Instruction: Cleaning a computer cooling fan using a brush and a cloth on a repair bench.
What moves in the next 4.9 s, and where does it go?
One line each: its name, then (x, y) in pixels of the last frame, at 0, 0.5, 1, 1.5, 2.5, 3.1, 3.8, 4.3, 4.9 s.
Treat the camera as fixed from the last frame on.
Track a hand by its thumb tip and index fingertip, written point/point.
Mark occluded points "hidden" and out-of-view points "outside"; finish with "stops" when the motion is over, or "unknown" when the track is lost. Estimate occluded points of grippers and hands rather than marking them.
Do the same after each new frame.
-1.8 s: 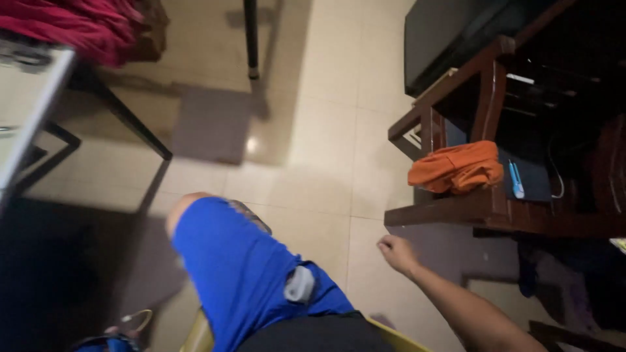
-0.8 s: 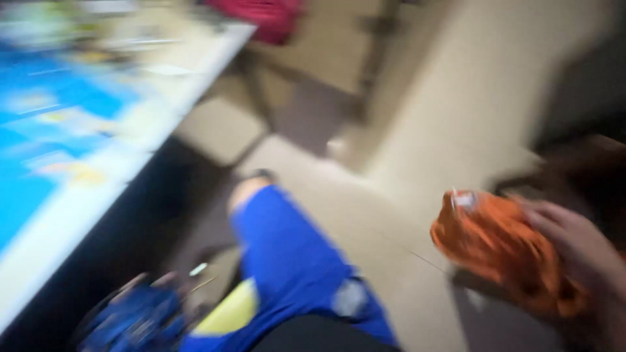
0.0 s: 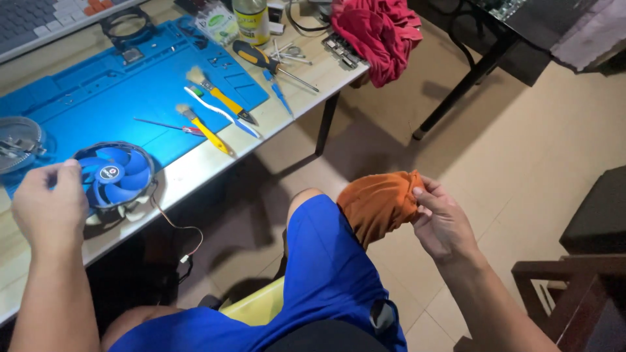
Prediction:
orange cloth: (379, 203) (340, 202) (316, 215) (314, 227) (319, 238) (316, 230) (311, 233) (299, 231) (244, 231)
blue and black cooling fan: (111, 175) (102, 186) (102, 186) (102, 186) (102, 186) (102, 186) (107, 183) (155, 241) (180, 264)
left hand: (67, 163)/(73, 175) (330, 248)/(311, 220) (302, 231)/(298, 240) (275, 217)/(281, 229) (274, 229)/(284, 234) (305, 246)/(298, 235) (142, 182)/(64, 159) (137, 273)/(141, 204) (150, 294)/(179, 225)
right hand: (415, 192)/(415, 177) (347, 212)/(345, 188) (343, 220)/(339, 222) (342, 240)/(355, 240) (339, 206)/(336, 213) (304, 238)/(299, 233) (286, 255)/(275, 237) (292, 237)/(280, 217) (292, 182)/(277, 167)

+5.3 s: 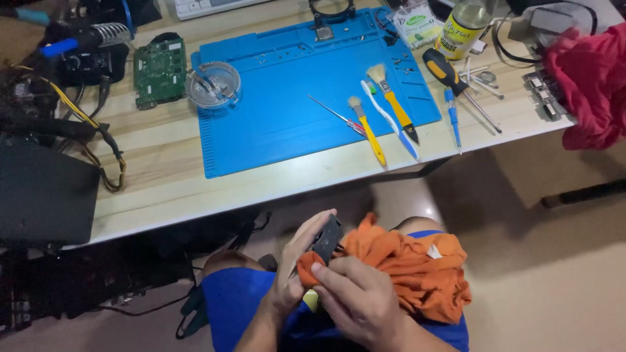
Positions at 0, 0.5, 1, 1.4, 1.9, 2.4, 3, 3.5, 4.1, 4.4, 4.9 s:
orange cloth: (406, 269) (414, 272) (414, 274) (421, 281) (417, 288) (421, 287) (418, 282) (413, 284) (410, 284) (410, 285) (409, 280)
blue and black cooling fan: (325, 244) (323, 247) (315, 269) (315, 276) (312, 288) (316, 283) (317, 281) (320, 281) (319, 273) (310, 264) (322, 279)
left hand: (306, 275)/(330, 217) (314, 284)/(326, 224) (312, 297)/(324, 229) (311, 298)/(320, 230) (312, 309)/(319, 239) (315, 318)/(320, 242) (329, 321)/(308, 238) (345, 305)/(305, 229) (335, 315)/(314, 238) (330, 301)/(304, 227) (344, 308)/(311, 230)
right hand: (325, 280)/(321, 260) (327, 258)/(331, 271) (336, 259)/(341, 274) (328, 263)/(332, 274) (326, 276)/(325, 279) (333, 254)/(333, 260) (335, 256)/(331, 244) (329, 285)/(329, 257) (325, 293)/(318, 282) (313, 295)/(309, 290) (323, 297)/(333, 253)

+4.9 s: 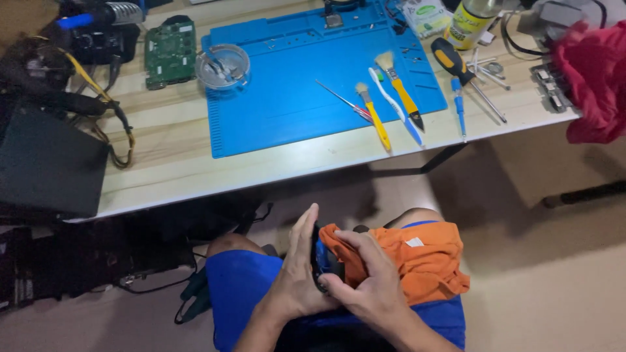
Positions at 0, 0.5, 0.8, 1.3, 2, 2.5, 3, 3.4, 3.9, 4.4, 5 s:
orange cloth: (411, 262) (407, 260) (409, 260) (413, 261) (408, 256) (420, 259) (421, 258) (420, 257) (422, 258) (420, 257) (426, 262)
blue and black cooling fan: (325, 260) (323, 251) (329, 249) (331, 248) (332, 261) (335, 275) (343, 276) (339, 275) (339, 269) (341, 261) (340, 287)
left hand: (346, 289)/(316, 211) (350, 291)/(305, 215) (354, 298)/(318, 216) (339, 286)/(328, 214) (345, 302)/(335, 226) (348, 311)/(340, 230) (355, 322)/(328, 226) (356, 309)/(346, 232) (358, 300)/(334, 220) (358, 306)/(342, 226) (347, 313)/(349, 233)
right hand: (325, 277)/(337, 235) (328, 281)/(333, 258) (346, 284)/(335, 266) (337, 268)/(329, 259) (344, 262)/(339, 263) (348, 252)/(342, 250) (353, 244)/(348, 236) (349, 252)/(347, 241) (352, 263)/(346, 248) (350, 277)/(348, 276) (353, 263)/(348, 262)

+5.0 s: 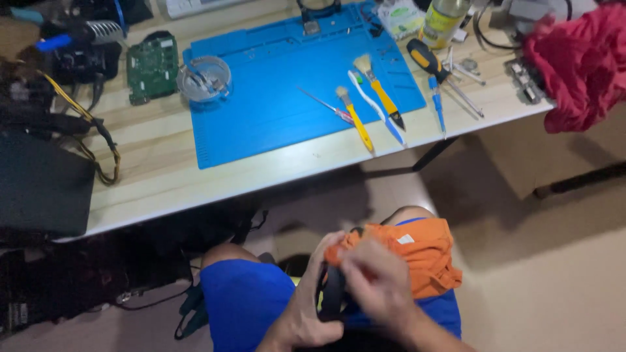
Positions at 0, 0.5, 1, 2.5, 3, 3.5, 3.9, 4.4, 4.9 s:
orange cloth: (413, 256) (408, 256) (414, 255) (408, 254) (400, 257) (410, 257) (400, 253) (424, 254) (405, 258)
blue and black cooling fan: (331, 286) (327, 280) (332, 279) (317, 253) (324, 256) (324, 260) (331, 257) (338, 281) (334, 260)
left hand: (339, 311)/(337, 232) (338, 308)/(331, 230) (337, 303)/(328, 231) (336, 282)/(308, 216) (341, 290)/(316, 220) (342, 282)/(316, 218) (352, 292)/(326, 222) (347, 314)/(337, 235) (351, 290)/(329, 221)
right hand: (342, 261)/(337, 261) (336, 271)/(336, 275) (344, 251)/(341, 240) (322, 267)/(320, 261) (326, 287)/(326, 279) (330, 262)/(331, 257) (336, 284)/(338, 277) (345, 248)/(348, 254) (340, 290)/(344, 280)

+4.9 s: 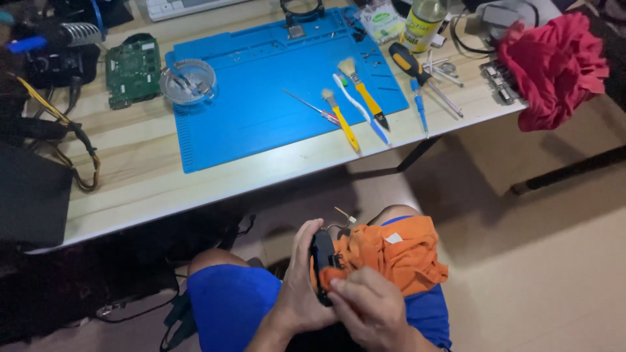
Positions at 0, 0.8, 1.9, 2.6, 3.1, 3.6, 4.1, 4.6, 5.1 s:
orange cloth: (393, 256) (406, 254) (405, 254) (402, 253) (399, 251) (399, 252) (393, 253) stops
blue and black cooling fan: (324, 262) (337, 262) (327, 271) (323, 268) (331, 273) (322, 268) (316, 261) (320, 267) (322, 266)
left hand: (342, 292)/(318, 223) (340, 291)/(318, 228) (350, 306)/(322, 229) (347, 289)/(312, 229) (351, 292)/(323, 239) (343, 289)/(311, 232) (341, 292)/(304, 226) (342, 293)/(312, 227) (352, 295)/(310, 228)
right hand: (331, 292)/(335, 281) (340, 281)/(356, 257) (347, 274)/(339, 263) (340, 264)/(335, 254) (349, 269)/(343, 259) (341, 275)/(334, 264) (342, 289)/(338, 275) (350, 301)/(342, 292) (345, 279)/(352, 274)

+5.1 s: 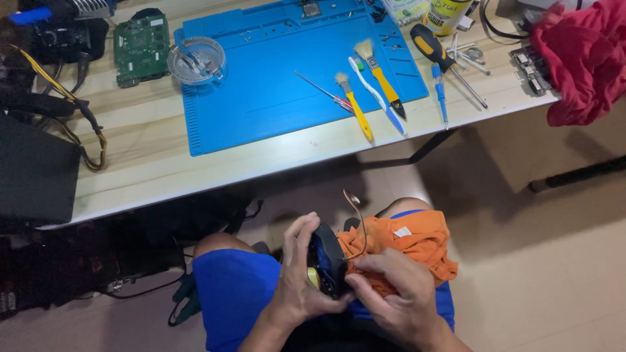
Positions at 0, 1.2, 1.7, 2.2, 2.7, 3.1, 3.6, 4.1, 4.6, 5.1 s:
orange cloth: (401, 248) (399, 249) (407, 249) (346, 232) (313, 169) (305, 170) (304, 166) (300, 178) (311, 178) (305, 177)
blue and black cooling fan: (327, 259) (324, 255) (324, 252) (285, 138) (282, 116) (280, 120) stops
left hand: (356, 291)/(315, 220) (344, 290)/(299, 212) (342, 289)/(311, 210) (296, 184)/(276, 89) (299, 146)/(284, 75) (302, 139)/(285, 81) (302, 141)/(284, 81) (304, 147)/(285, 84) (307, 143)/(283, 85) (302, 141)/(283, 83)
right hand: (350, 275)/(357, 270) (330, 290)/(345, 274) (349, 265)/(343, 249) (304, 149)/(301, 131) (299, 124)/(294, 112) (295, 108)/(287, 103) (296, 116)/(290, 114) (295, 122)/(291, 119) (292, 119)/(302, 110) (288, 129)/(296, 115)

